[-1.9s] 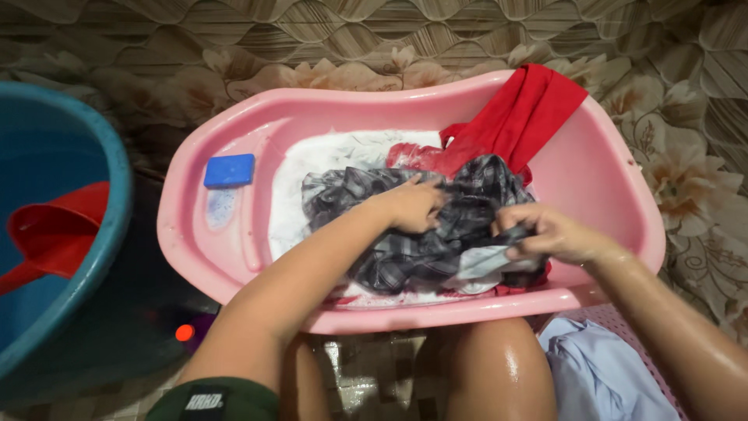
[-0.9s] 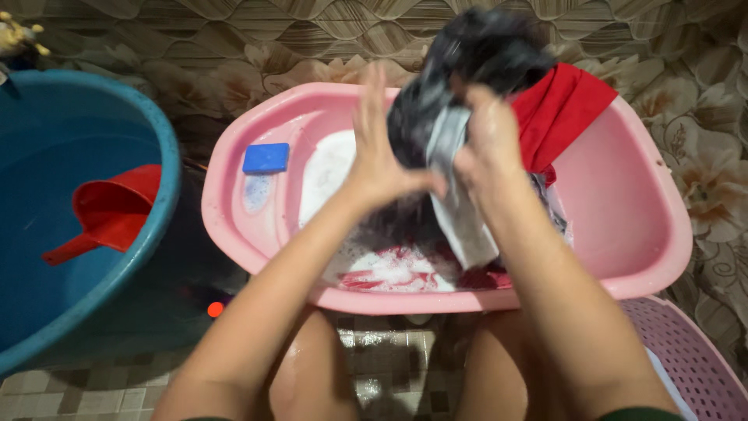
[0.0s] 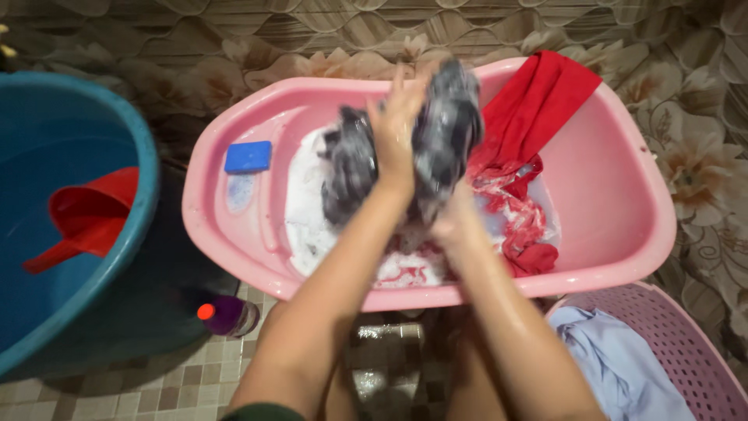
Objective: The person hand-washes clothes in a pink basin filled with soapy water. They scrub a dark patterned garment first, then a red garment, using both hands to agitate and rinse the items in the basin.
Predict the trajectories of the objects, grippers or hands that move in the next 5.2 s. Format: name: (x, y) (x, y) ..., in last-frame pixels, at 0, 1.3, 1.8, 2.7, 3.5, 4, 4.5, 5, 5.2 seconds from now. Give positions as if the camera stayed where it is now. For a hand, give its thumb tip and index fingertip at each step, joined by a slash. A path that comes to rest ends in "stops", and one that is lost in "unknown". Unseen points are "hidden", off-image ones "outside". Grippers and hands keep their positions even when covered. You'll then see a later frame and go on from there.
dark plaid garment: (427, 146) (460, 178) (477, 179) (439, 162) (410, 197) (420, 184) outside (646, 359) (646, 359)
left hand: (398, 100)/(417, 75) (431, 200)/(453, 221) (457, 225)/(439, 176) (433, 158)/(425, 152) (416, 166)/(422, 174) (400, 155)/(414, 162) (684, 214)/(693, 212) (597, 227)/(607, 226) (464, 173)/(469, 171)
right hand: (466, 149)/(423, 153) (503, 144)/(478, 135) (480, 149)/(456, 146) (470, 164)/(460, 158) (417, 192)/(412, 182) (438, 176)/(431, 166) outside (653, 274)/(679, 258) (509, 182)/(532, 146)

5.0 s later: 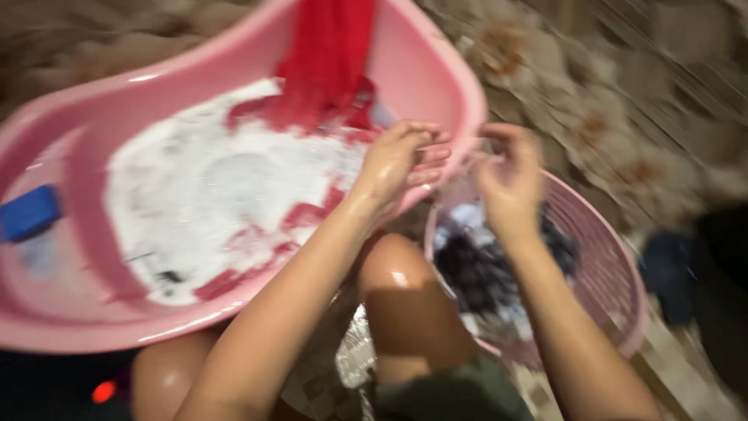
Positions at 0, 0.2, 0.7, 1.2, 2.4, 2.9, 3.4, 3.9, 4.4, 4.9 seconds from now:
red garment: (325, 82) (325, 82) (292, 109) (270, 153) (218, 73) (239, 199) (260, 175) (253, 148) (279, 158) (212, 167)
blue soap bar: (29, 213) (29, 213) (29, 213) (29, 213) (29, 213) (29, 213) (29, 213) (29, 213) (59, 222) (305, 178)
left hand: (423, 138)/(433, 133) (285, 136)/(292, 131) (233, 174)/(209, 161) (226, 181)/(198, 173) (134, 131)/(136, 105) (167, 133)/(202, 138) (204, 193)/(177, 187) (263, 249)/(251, 227) (277, 205)/(268, 184) (75, 163)/(51, 171)
right hand: (478, 161)/(491, 137) (344, 125)/(349, 80) (236, 217)/(237, 202) (248, 79)/(265, 54) unknown

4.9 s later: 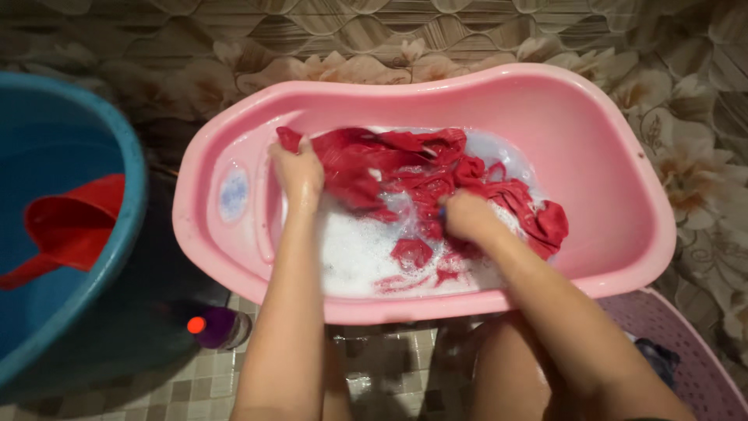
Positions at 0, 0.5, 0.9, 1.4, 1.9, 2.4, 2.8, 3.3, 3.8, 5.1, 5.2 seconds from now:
red garment: (392, 175) (417, 171) (412, 164) (414, 183) hidden hidden hidden (390, 203) (378, 183) (375, 189) (383, 187)
blue soap bar: (444, 213) (410, 200) (410, 184) (386, 162) (404, 182) (382, 168) (407, 171) (430, 156) (507, 94) (404, 163) (384, 185)
left hand: (306, 136)/(285, 134) (385, 184)/(376, 178) (388, 185)/(370, 183) unknown
right hand: (457, 215)/(452, 197) (414, 207)/(416, 185) (401, 186)/(411, 168) (361, 159)/(360, 149) (392, 153)/(392, 136) (376, 185)/(371, 178) (391, 175)/(396, 166) (419, 171)/(413, 149) (481, 105)/(488, 97) (392, 157)/(399, 152) (364, 192)/(372, 170)

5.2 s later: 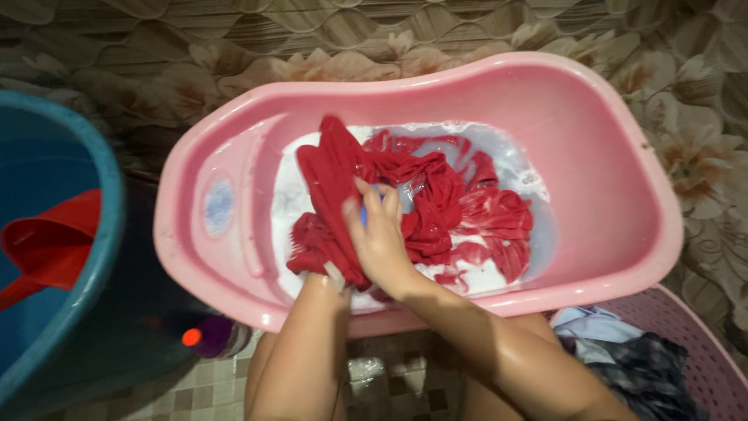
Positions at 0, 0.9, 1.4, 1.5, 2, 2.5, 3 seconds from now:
red garment: (374, 199) (398, 213) (388, 221) (375, 230) (357, 244) (398, 218) (398, 223)
blue soap bar: (369, 208) (339, 204) (364, 194) (372, 163) (215, 179) stops
left hand: (365, 175)/(374, 163) (382, 201)/(390, 188) (386, 214)/(395, 198) (382, 217)/(391, 202) (368, 233)/(377, 215) (377, 218)/(386, 198) (426, 245)/(428, 217)
right hand: (353, 205)/(361, 181) (342, 222)/(340, 209) (358, 195)/(356, 178) (364, 163)/(364, 150) (290, 130)/(285, 136) (490, 137)/(475, 140) (406, 159)/(407, 148)

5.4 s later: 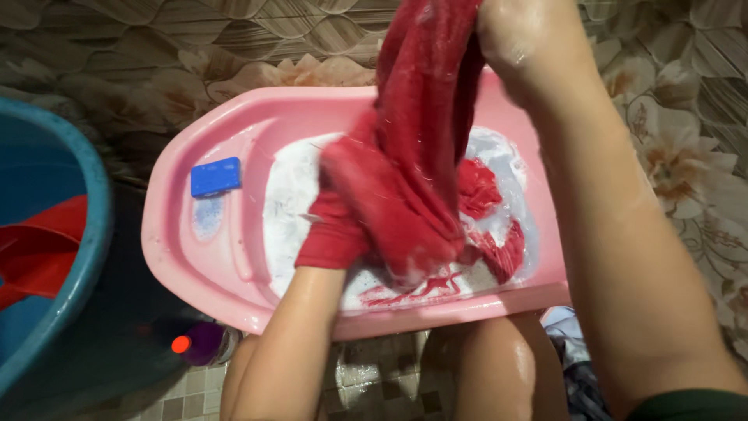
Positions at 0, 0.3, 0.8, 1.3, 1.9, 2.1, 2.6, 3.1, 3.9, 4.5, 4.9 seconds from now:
red garment: (409, 164) (379, 187) (385, 222) (397, 229) (422, 202) (415, 214) (415, 215) (425, 216) (408, 209) stops
left hand: (387, 154)/(381, 128) (340, 147)/(344, 123) (397, 180)/(403, 164) (388, 194)/(405, 184) (367, 161)/(392, 154) (399, 182)/(412, 183) (382, 186)/(394, 185) (430, 188)/(420, 190) (377, 177)/(390, 177) (401, 188)/(411, 183) (387, 171)/(397, 168)
right hand: outside (476, 104)/(455, 92) (369, 207)/(368, 175) (446, 230)/(402, 182) (475, 138)/(461, 139) (402, 159)/(390, 165) (395, 165)/(389, 164) (422, 107)/(420, 132) (385, 172)/(377, 169) (399, 160)/(391, 161) (397, 170)/(385, 180)

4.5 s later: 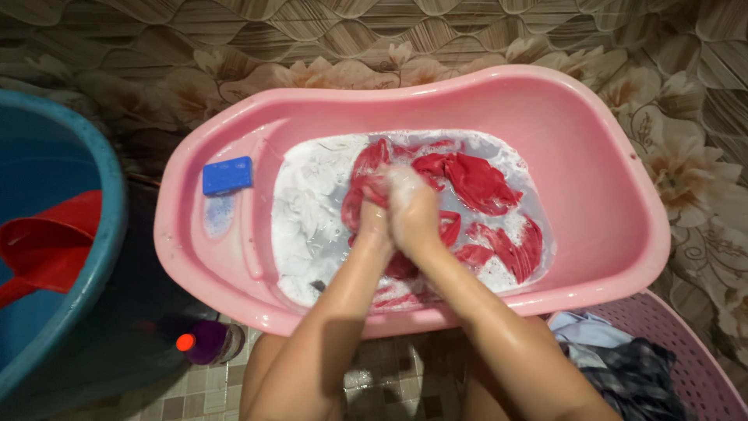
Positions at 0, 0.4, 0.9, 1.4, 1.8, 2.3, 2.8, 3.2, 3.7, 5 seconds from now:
red garment: (409, 210) (411, 211) (383, 217) (400, 215) (407, 214) (410, 221) (394, 221) (409, 226) (420, 220) (396, 196)
left hand: (404, 189)/(415, 184) (390, 171)/(401, 168) (339, 146)/(327, 168) (382, 188)/(386, 163) (396, 170)/(403, 173) (384, 174)/(411, 175) (288, 152)/(307, 148) (371, 171)/(396, 169) (370, 175)/(396, 176) (351, 142)/(387, 134)
right hand: (404, 162)/(395, 162) (402, 172)/(388, 181) (437, 180)/(426, 172) (453, 211)/(450, 199) (391, 176)/(397, 166) (414, 160)/(406, 151) (405, 203)/(405, 187) (373, 183)/(382, 159) (372, 186)/(387, 190) (420, 140)/(413, 138)

